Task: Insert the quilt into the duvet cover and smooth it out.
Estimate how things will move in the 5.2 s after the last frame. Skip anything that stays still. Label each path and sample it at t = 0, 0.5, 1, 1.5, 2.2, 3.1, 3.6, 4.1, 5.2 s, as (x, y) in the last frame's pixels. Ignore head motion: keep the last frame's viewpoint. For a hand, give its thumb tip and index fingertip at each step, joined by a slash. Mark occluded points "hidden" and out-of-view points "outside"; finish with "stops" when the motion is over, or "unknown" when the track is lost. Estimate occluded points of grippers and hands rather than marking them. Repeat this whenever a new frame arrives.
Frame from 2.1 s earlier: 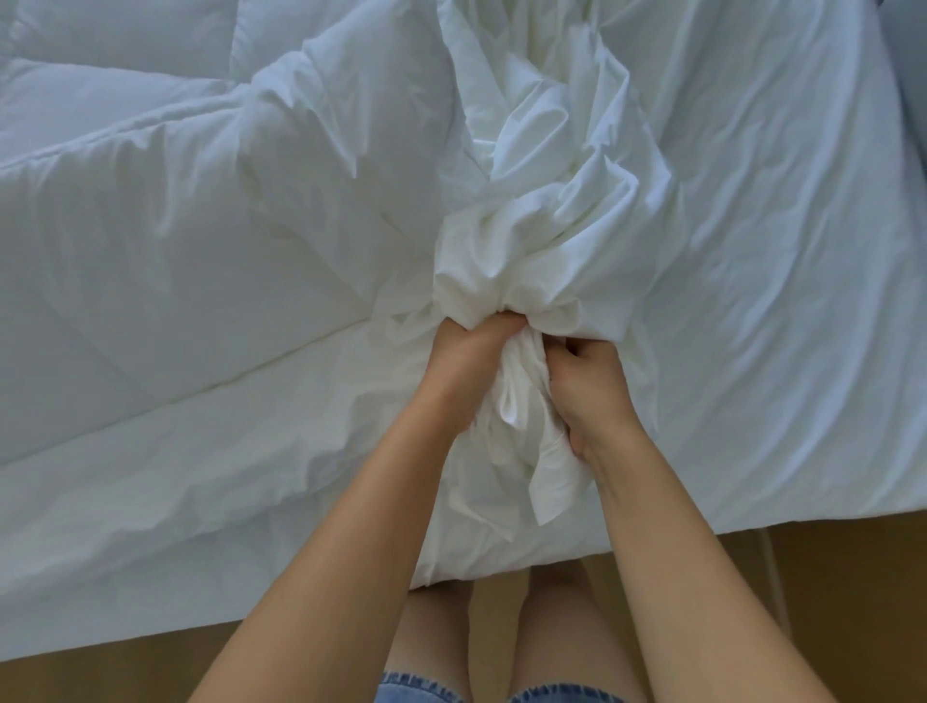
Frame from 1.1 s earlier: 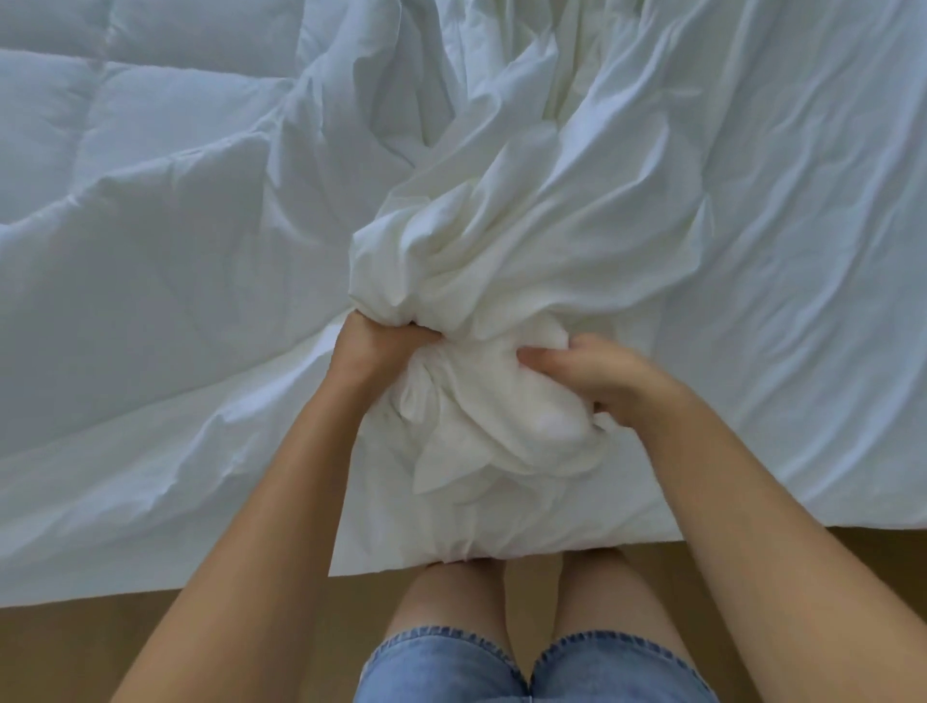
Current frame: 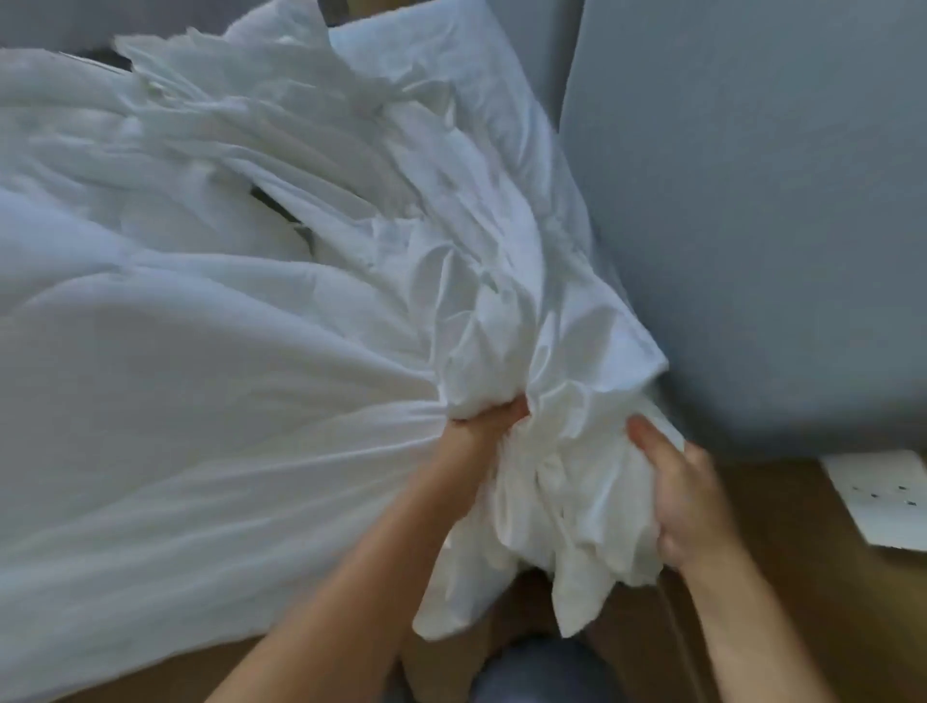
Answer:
white duvet cover: (478, 290) (455, 322) (410, 352) (417, 350) (420, 372) (428, 388) (424, 385) (426, 383) (509, 330)
white padded quilt: (188, 406) (137, 381) (89, 408) stops
left hand: (540, 402)/(523, 397) (341, 364)/(354, 348) (296, 448)/(213, 417) (414, 359)/(403, 394) (383, 400)/(361, 415) (318, 440)/(336, 433) (383, 408)/(362, 404) (449, 445)/(406, 446) (486, 332)/(389, 304)
right hand: (618, 414)/(604, 425) (597, 404)/(601, 451) (527, 447)/(534, 432) (490, 409)/(528, 425) (462, 510)/(481, 523) (504, 499)/(521, 494) (481, 464)/(505, 458) (506, 466)/(498, 449) (503, 357)/(568, 332)

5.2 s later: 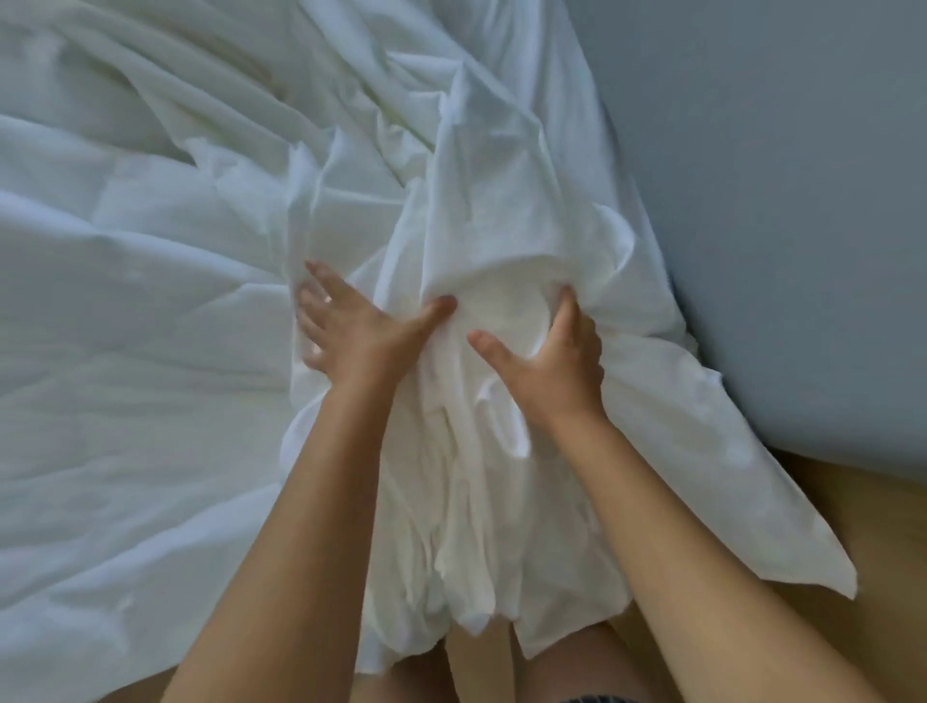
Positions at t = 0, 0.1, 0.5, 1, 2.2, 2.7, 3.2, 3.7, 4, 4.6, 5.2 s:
white duvet cover: (478, 290) (459, 280) (335, 274) (120, 252) outside (34, 159) (100, 200) (86, 217) outside (14, 221) (91, 248)
left hand: (446, 296)/(303, 261) (418, 289)/(267, 269) (253, 261)/(266, 247) (76, 191)/(107, 228) outside/(19, 202) outside/(17, 224) outside outside outside (60, 315)/(13, 257) (83, 303)/(112, 290)
right hand: (469, 334)/(563, 284) (453, 340)/(554, 280) (296, 303)/(413, 208) (66, 333)/(61, 357) outside (18, 180)/(16, 212) (135, 314)/(157, 321) (164, 241)/(175, 255) outside outside (95, 304)/(107, 298)

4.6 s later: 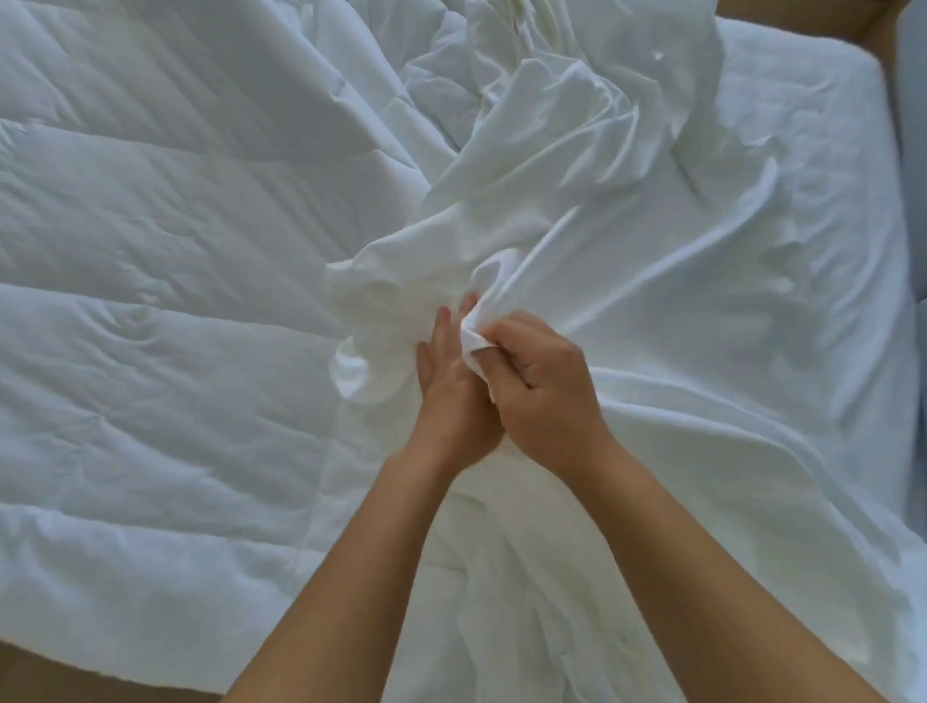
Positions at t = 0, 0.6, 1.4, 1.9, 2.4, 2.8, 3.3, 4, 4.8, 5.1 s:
white duvet cover: (594, 319) (591, 352) (655, 398) (681, 410) (665, 409) (685, 421) (827, 466) (701, 510) (656, 608) (686, 621)
left hand: (504, 371)/(508, 307) (539, 381)/(547, 374) (587, 340)/(559, 376) (682, 427)/(668, 448) (673, 429)/(651, 422) (704, 436)/(695, 439) (921, 415)/(902, 441) outside/(712, 651) outside outside
right hand: (480, 340)/(475, 356) (582, 407)/(573, 397) (755, 496)/(749, 474) (734, 560)/(717, 551) (791, 548)/(802, 532) (842, 553)/(850, 589) outside (890, 694)/outside outside outside

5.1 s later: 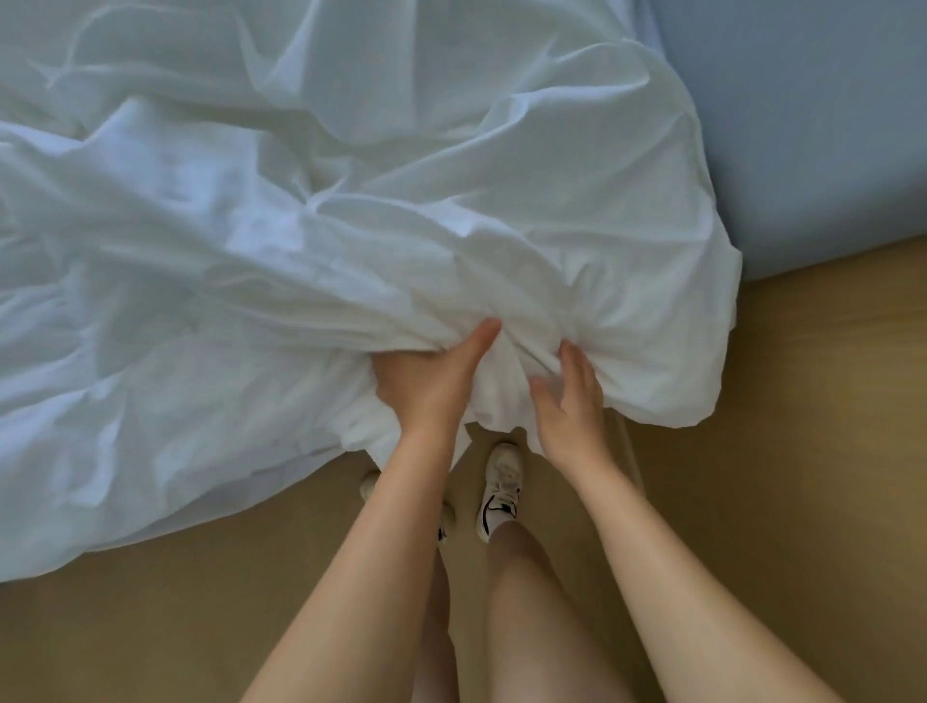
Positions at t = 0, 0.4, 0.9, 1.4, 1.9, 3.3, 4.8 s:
white duvet cover: (406, 203) (428, 222) (418, 223) (420, 210) (432, 189) (438, 210) (336, 229)
left hand: (498, 312)/(425, 305) (454, 331)/(428, 305) (414, 372)/(405, 361) (505, 338)/(510, 350) (506, 204)/(347, 236) (486, 305)/(441, 278) (110, 400)/(129, 365)
right hand: (536, 372)/(561, 339) (606, 301)/(580, 314) (615, 311)/(621, 317) (608, 254)/(563, 266) (577, 270)/(552, 260) (608, 248)/(586, 237) (321, 278)/(340, 284)

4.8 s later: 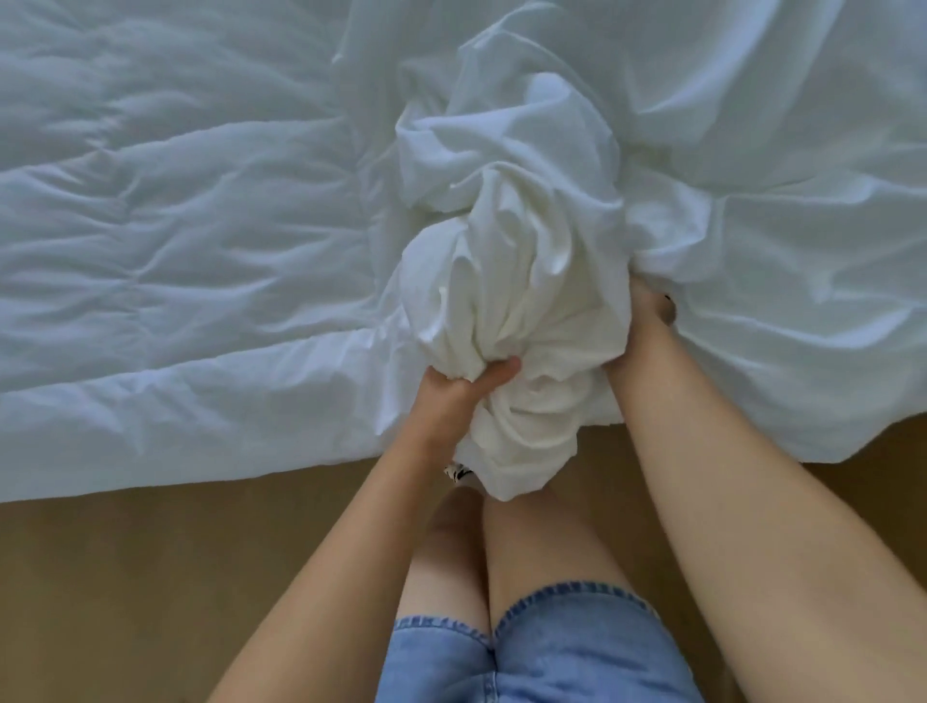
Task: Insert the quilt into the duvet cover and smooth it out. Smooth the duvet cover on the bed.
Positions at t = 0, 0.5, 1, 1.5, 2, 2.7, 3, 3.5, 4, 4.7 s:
white duvet cover: (594, 232) (519, 198) (418, 215) (261, 202) (243, 217) outside stops
left hand: (525, 360)/(493, 327) (180, 373)/(170, 386) (245, 391)/(215, 368) outside outside/(0, 360) outside outside outside outside outside
right hand: (628, 283)/(620, 288) (713, 274)/(731, 259) (352, 272)/(382, 318) (422, 290)/(445, 281) (268, 287)/(260, 287) outside outside outside outside outside

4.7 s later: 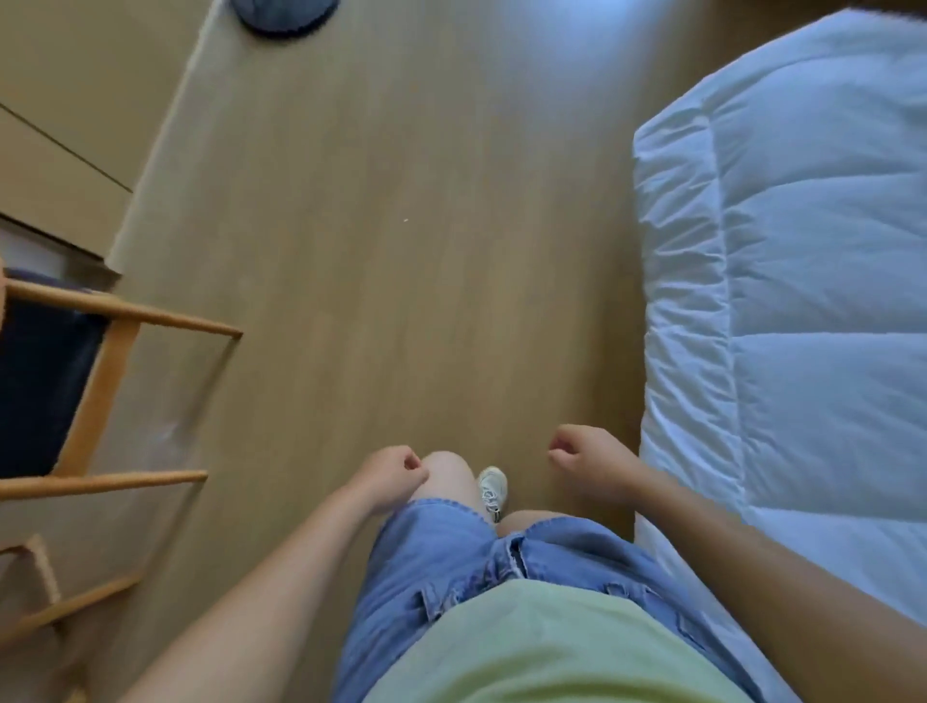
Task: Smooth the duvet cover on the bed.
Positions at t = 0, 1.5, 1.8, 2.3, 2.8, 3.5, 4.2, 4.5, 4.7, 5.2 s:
left hand: (424, 467)/(420, 476) outside outside outside outside outside outside outside outside outside
right hand: (550, 450)/(549, 458) outside outside outside outside outside outside outside outside outside

